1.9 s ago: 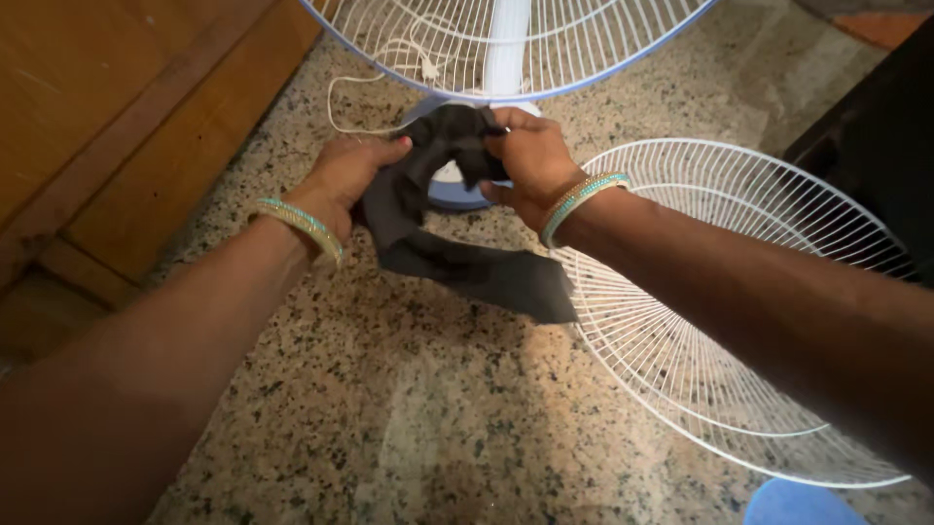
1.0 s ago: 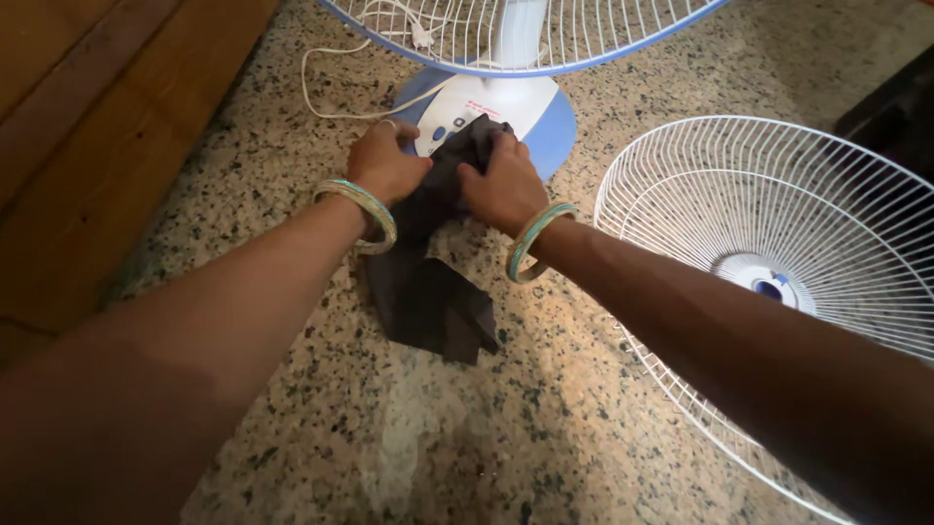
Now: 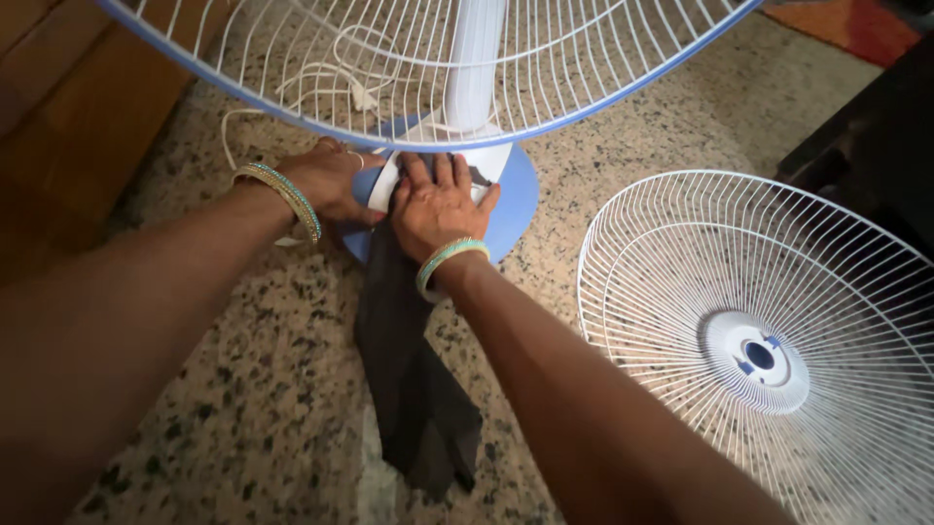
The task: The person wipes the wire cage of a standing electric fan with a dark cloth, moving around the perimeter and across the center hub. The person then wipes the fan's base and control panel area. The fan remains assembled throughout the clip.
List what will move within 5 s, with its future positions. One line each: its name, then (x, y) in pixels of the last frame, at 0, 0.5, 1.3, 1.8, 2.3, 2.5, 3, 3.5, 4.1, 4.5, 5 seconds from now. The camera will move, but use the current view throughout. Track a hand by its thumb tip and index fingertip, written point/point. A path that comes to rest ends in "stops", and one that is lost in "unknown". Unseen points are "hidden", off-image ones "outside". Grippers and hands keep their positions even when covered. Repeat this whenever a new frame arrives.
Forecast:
dark cloth: (401, 335) (402, 355) (405, 359) (405, 362) (391, 367) (390, 363) (430, 345) (456, 325) (431, 354) (417, 358) (444, 348)
left hand: (374, 226)/(376, 162) (376, 249)/(385, 191) (364, 260)/(369, 193) (352, 254)/(350, 201) (365, 265)/(354, 208) (373, 263)/(375, 221) (435, 266)/(420, 174) (433, 286)/(417, 187) (424, 271)/(395, 191) (402, 292)/(389, 187) (408, 299)/(400, 191)
right hand: (405, 190)/(407, 156) (401, 206)/(403, 174) (361, 247)/(375, 198) (361, 218)/(379, 175) (414, 283)/(402, 227) (426, 279)/(430, 247) (469, 223)/(499, 190) (484, 198)/(508, 167) (469, 267)/(484, 220) (448, 325)/(455, 291) (494, 223)/(499, 215)

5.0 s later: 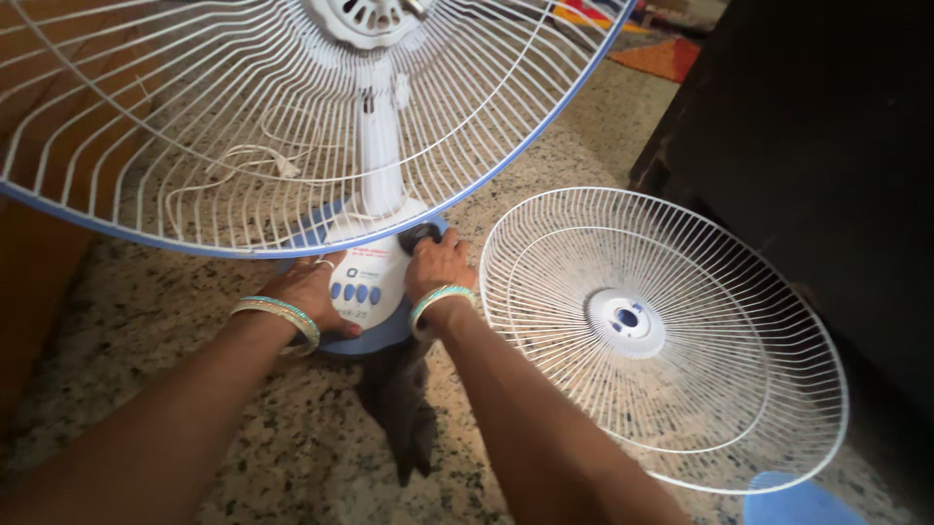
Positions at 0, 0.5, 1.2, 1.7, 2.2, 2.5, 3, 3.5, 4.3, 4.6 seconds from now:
dark cloth: (397, 376) (389, 391) (333, 402) (355, 390) (352, 403) (368, 393) (399, 374) (428, 377) (368, 421) (381, 418)
left hand: (357, 338)/(337, 246) (357, 332)/(325, 251) (296, 307)/(305, 242) (276, 314)/(281, 275) (307, 328)/(294, 243) (329, 338)/(325, 248) (360, 309)/(358, 254) (379, 336)/(371, 252) (381, 318)/(368, 269) (425, 325)/(402, 254)
right hand: (422, 260)/(426, 252) (401, 313)/(414, 298) (318, 314)/(324, 304) (310, 262)/(311, 244) (336, 329)/(321, 294) (384, 361)/(363, 329) (446, 296)/(454, 265) (462, 252)/(479, 237) (405, 361)/(414, 335) (433, 345)/(444, 333)

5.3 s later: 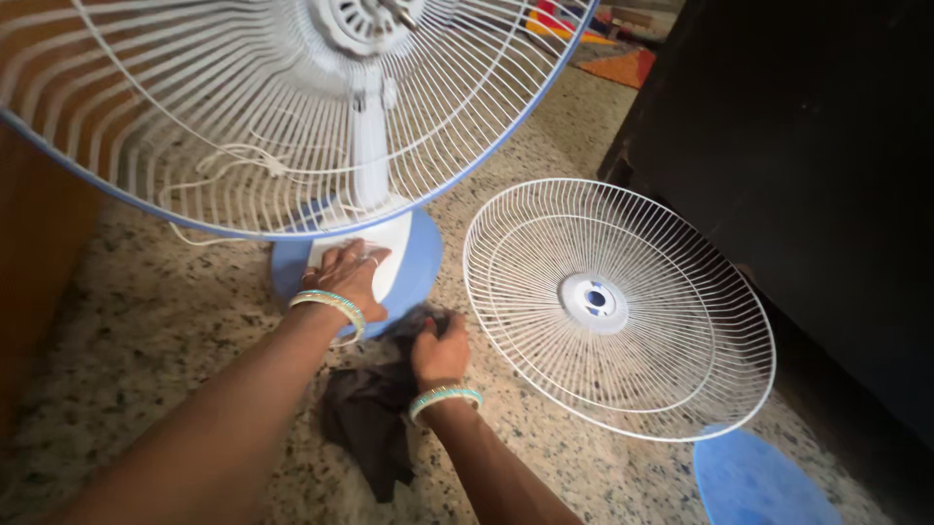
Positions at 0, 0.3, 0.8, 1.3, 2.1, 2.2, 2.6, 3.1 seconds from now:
dark cloth: (376, 401) (381, 395) (388, 408) (376, 397) (395, 372) (380, 379) (338, 399) (323, 386)
left hand: (383, 322)/(385, 249) (411, 304)/(390, 247) (433, 297)/(393, 244) (359, 311)/(349, 245) (337, 327)/(327, 236) (337, 327)/(323, 240) (303, 314)/(282, 225) (248, 274)/(254, 249)
right hand: (430, 319)/(443, 312) (431, 322)/(441, 310) (431, 319)/(439, 311) (410, 316)/(413, 280) (392, 260)/(425, 229) (377, 284)/(413, 248) (304, 370)/(302, 314) (259, 267)/(280, 242)

